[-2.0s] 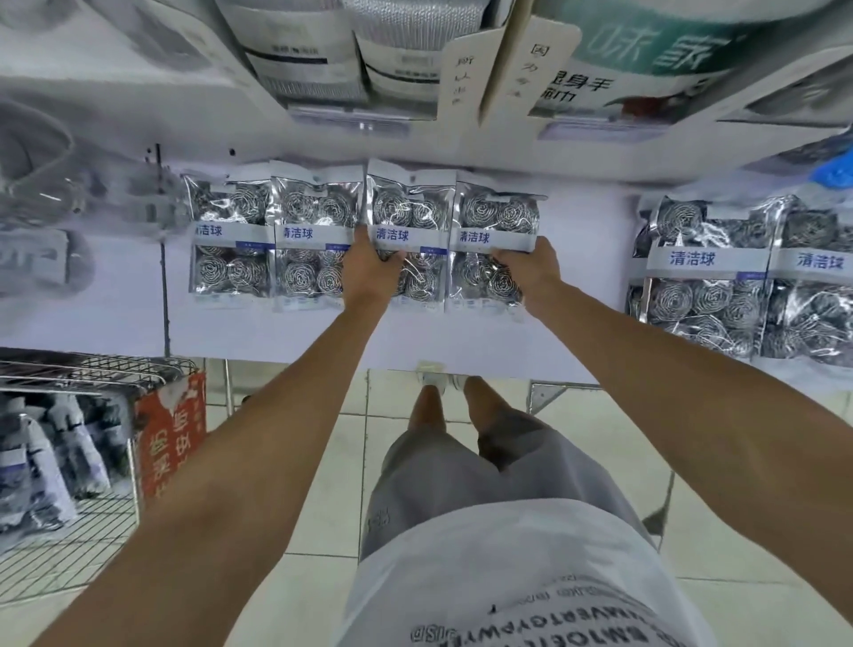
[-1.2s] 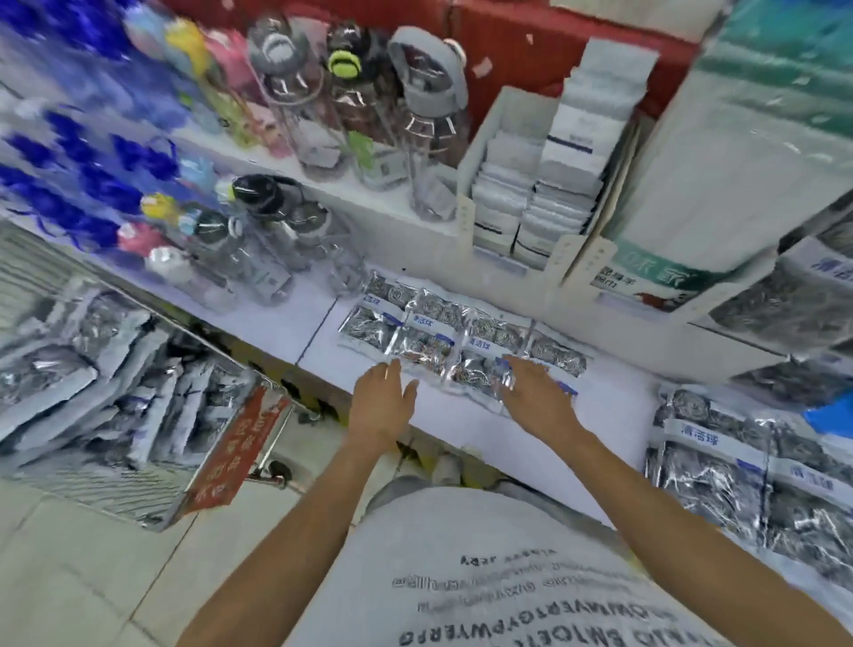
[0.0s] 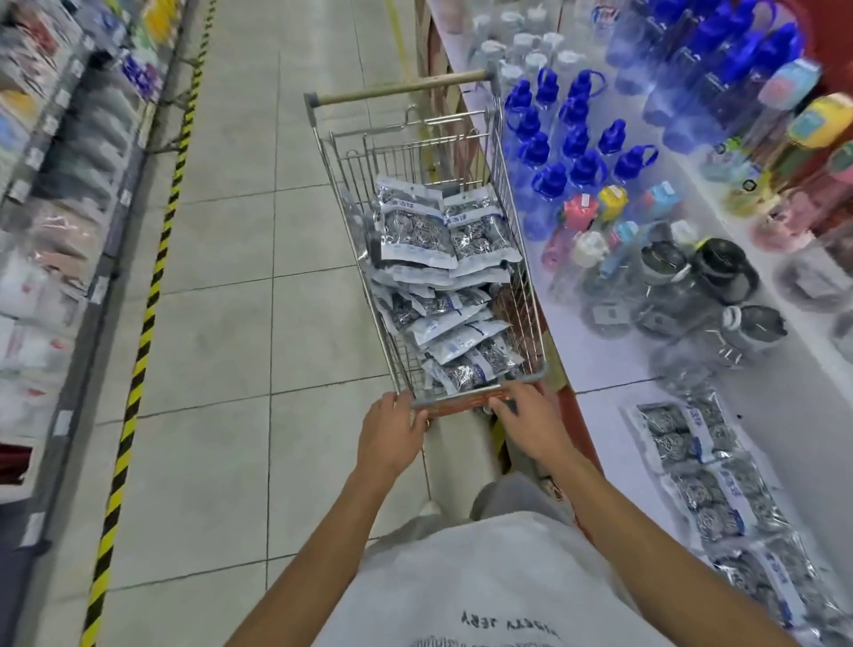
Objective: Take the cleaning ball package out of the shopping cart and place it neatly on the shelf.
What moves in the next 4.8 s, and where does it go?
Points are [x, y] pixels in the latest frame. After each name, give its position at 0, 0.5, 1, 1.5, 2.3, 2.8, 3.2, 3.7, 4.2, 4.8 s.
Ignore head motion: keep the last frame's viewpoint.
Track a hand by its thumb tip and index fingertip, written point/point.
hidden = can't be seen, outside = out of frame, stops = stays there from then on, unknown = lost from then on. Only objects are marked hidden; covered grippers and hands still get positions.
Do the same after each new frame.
small steel scourer pack: [446, 320] [446, 320] [446, 320] [454, 318] [443, 346] [441, 336] [445, 316] [507, 351] [631, 519] outside
small steel scourer pack: [465, 340] [465, 340] [473, 335] [482, 336] [475, 342] [473, 333] [494, 324] [571, 401] outside outside
left hand: [420, 412]/[408, 395] [434, 339]/[426, 331] [436, 342]/[423, 327] [441, 338]/[429, 329] [446, 353]/[435, 348] [444, 344]/[445, 339] [449, 316]/[444, 314] [492, 356]/[496, 350] [625, 546]/[631, 525] outside
right hand: [490, 401]/[496, 391] [478, 329]/[485, 340] [461, 328]/[466, 337] [483, 330]/[485, 330] [470, 330]/[496, 337] [469, 320]/[476, 335] [492, 318]/[504, 323] [566, 395]/[582, 408] outside outside

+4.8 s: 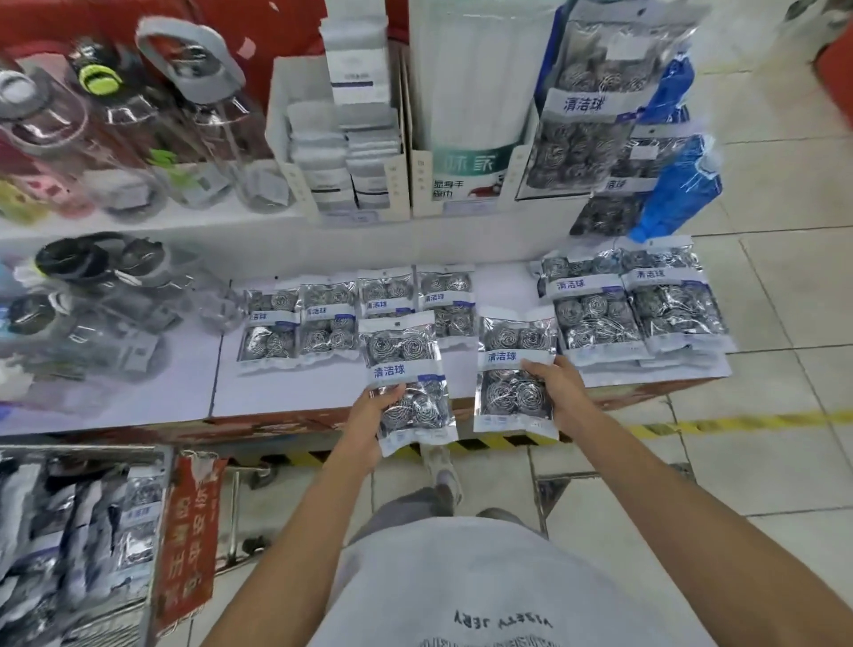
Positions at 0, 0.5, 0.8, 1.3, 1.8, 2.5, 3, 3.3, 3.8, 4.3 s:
small steel scourer pack: [407, 378] [441, 327] [447, 306] [447, 302] [445, 299] [445, 292] stops
small steel scourer pack: [517, 368] [517, 324] [508, 307] [504, 307] [506, 299] stops
left hand: [413, 391]/[402, 388] [442, 325]/[430, 329] [451, 304]/[437, 309] [448, 299]/[431, 298] [441, 301]/[420, 305] [341, 387]/[318, 388] [226, 632]/[205, 638] outside outside outside
right hand: [518, 361]/[542, 355] [515, 309]/[539, 310] [507, 295]/[532, 295] [504, 298]/[529, 295] [516, 295]/[527, 286] [404, 336]/[394, 315] [254, 510]/[247, 478] [151, 602]/[145, 570] [10, 612]/[30, 579] outside

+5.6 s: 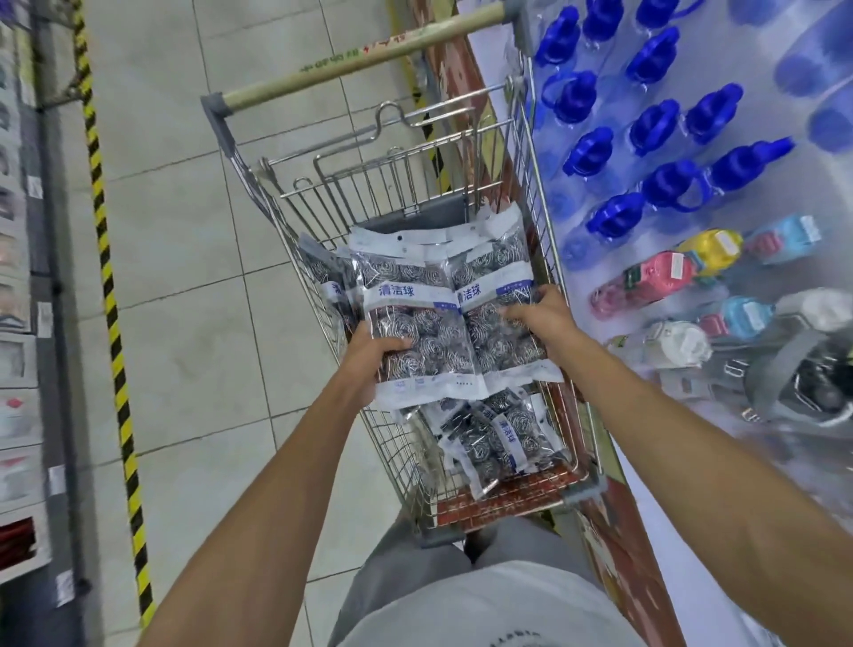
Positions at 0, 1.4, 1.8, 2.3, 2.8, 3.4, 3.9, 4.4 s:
large steel scourer pack: [416, 324] [569, 640] outside outside outside outside outside outside
large steel scourer pack: [501, 307] outside outside outside outside outside outside outside
left hand: [416, 346]/[389, 319] outside outside outside outside outside outside outside
right hand: [496, 314]/[527, 293] outside outside outside outside outside outside outside

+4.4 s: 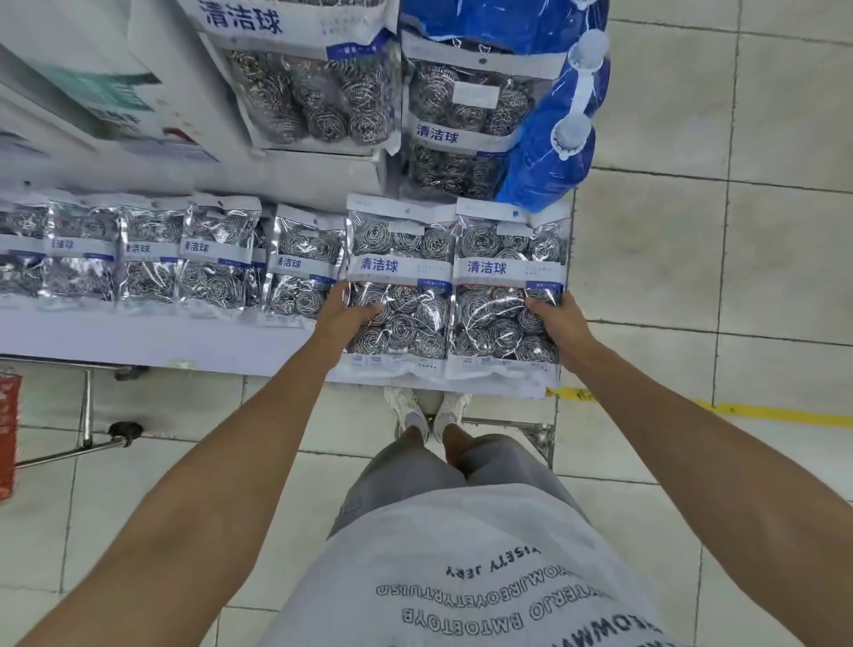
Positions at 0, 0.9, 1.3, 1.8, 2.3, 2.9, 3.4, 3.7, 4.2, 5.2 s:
large steel scourer pack: [399, 284] [396, 291] [380, 292] stops
large steel scourer pack: [508, 291] [503, 288] [504, 265] stops
left hand: [384, 305]/[349, 282] [361, 317]/[345, 298] [288, 376]/[259, 352] [145, 607]/[117, 602] outside outside outside outside outside outside
right hand: [527, 299]/[540, 293] [529, 317]/[539, 307] [401, 345]/[394, 304] [180, 520]/[179, 473] outside outside outside outside outside outside

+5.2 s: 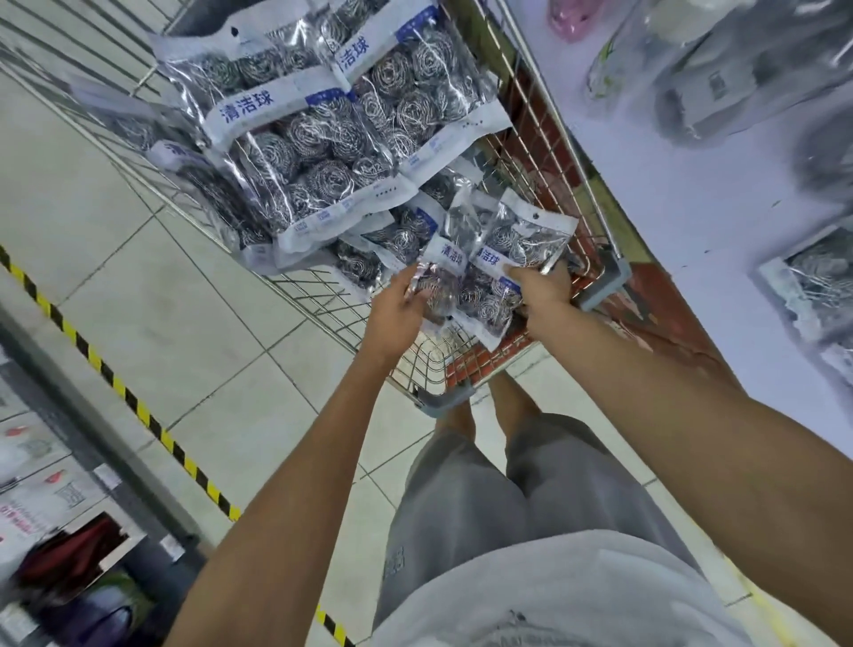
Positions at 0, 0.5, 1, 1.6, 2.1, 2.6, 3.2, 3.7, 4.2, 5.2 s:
small steel scourer pack: [446, 256] [431, 300] [565, 411] [753, 519] [840, 476] outside outside outside outside outside
small steel scourer pack: [510, 267] [561, 287] [712, 432] outside outside outside outside outside outside outside
left hand: [424, 289]/[416, 260] [411, 374]/[418, 305] [536, 462]/[536, 411] [770, 573]/[728, 518] outside/[824, 473] outside outside outside outside [473, 440]/[439, 406]
right hand: [502, 265]/[549, 262] [576, 281]/[588, 271] [771, 462]/[782, 429] outside outside outside outside outside outside [625, 433]/[614, 391]

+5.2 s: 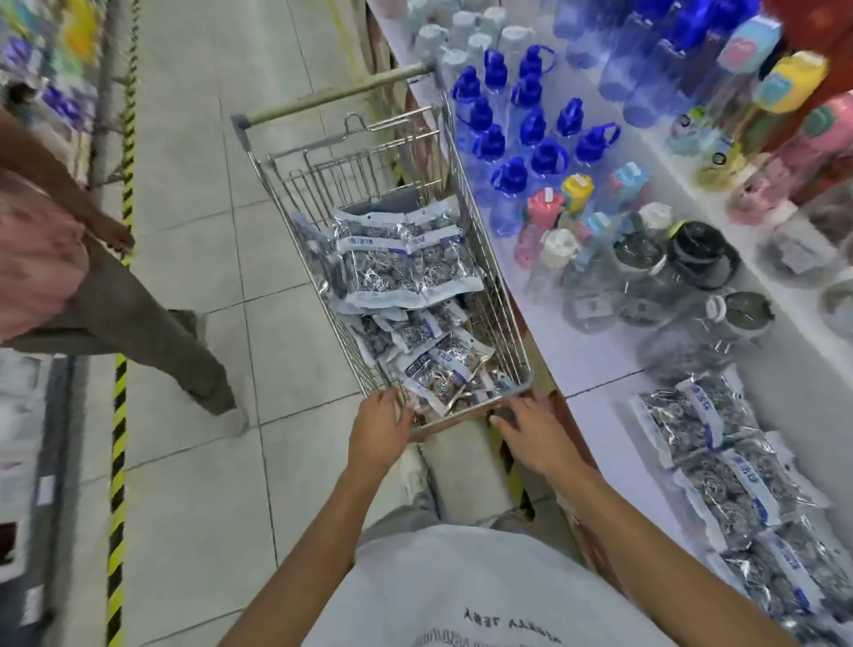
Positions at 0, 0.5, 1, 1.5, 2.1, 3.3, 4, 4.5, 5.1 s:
small steel scourer pack: [424, 331] [424, 331] [414, 336] [421, 352] [419, 346] [564, 470] outside [804, 621] [808, 576]
small steel scourer pack: [448, 368] [448, 368] [449, 364] [464, 365] [474, 367] [643, 590] outside outside outside
left hand: [408, 403]/[395, 390] [394, 335]/[382, 341] [398, 332]/[391, 335] [407, 346]/[404, 355] [403, 356]/[405, 355] [558, 474]/[559, 456] outside [825, 641]/[810, 618] [832, 600]/[796, 554]
right hand: [493, 420]/[495, 406] [454, 356]/[468, 358] [446, 363]/[459, 373] [448, 359]/[467, 380] [468, 360]/[486, 367] [661, 595]/[659, 604] outside outside outside

